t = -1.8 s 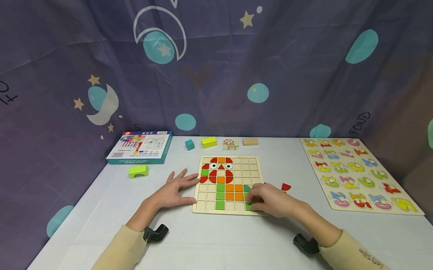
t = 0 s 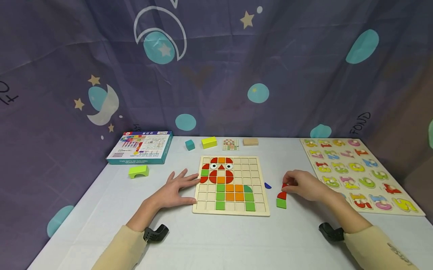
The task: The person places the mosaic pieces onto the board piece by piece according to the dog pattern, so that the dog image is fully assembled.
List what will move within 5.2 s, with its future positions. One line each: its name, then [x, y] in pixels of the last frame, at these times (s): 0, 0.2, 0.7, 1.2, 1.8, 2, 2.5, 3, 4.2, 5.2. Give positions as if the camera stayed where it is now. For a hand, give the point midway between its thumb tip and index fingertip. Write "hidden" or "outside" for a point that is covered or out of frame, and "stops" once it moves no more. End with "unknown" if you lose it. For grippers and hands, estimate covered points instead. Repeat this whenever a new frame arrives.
red quarter-circle mosaic tile: [285, 186] [284, 185] [277, 178] [259, 169] [243, 165] [239, 164] [237, 166] stops
right hand: [289, 190] [287, 189] [281, 182] [263, 171] [247, 164] [243, 163] [241, 166] [241, 166] [270, 175] [287, 201]

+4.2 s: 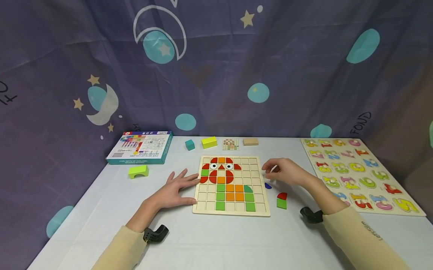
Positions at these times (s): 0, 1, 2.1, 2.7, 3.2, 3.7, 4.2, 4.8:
green square mosaic tile: [281, 203] [281, 203] [271, 193] [245, 172] [239, 172] stops
right hand: [270, 175] [287, 201] [276, 191] [249, 171] [243, 170] [243, 173] [247, 171] [270, 180]

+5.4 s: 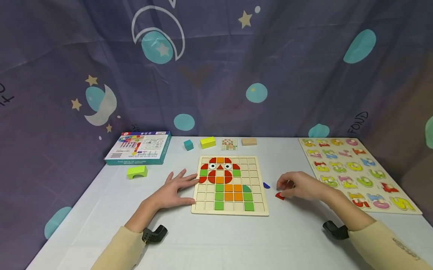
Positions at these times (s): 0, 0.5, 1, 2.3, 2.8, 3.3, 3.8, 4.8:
red quarter-circle mosaic tile: [279, 196] [280, 195] [274, 187] [238, 178] stops
right hand: [285, 194] [286, 199] [280, 187] [242, 177] [242, 179] [242, 181] [251, 177] [273, 186]

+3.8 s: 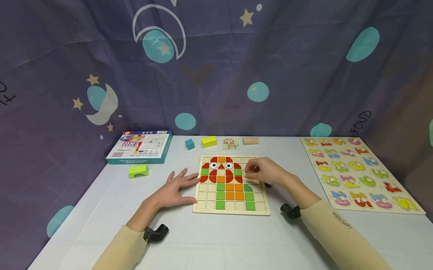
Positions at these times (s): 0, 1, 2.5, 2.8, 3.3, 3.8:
blue semicircle mosaic tile: [267, 185] [267, 184] [259, 186] [258, 188] stops
right hand: [253, 176] [275, 185] [264, 190] stops

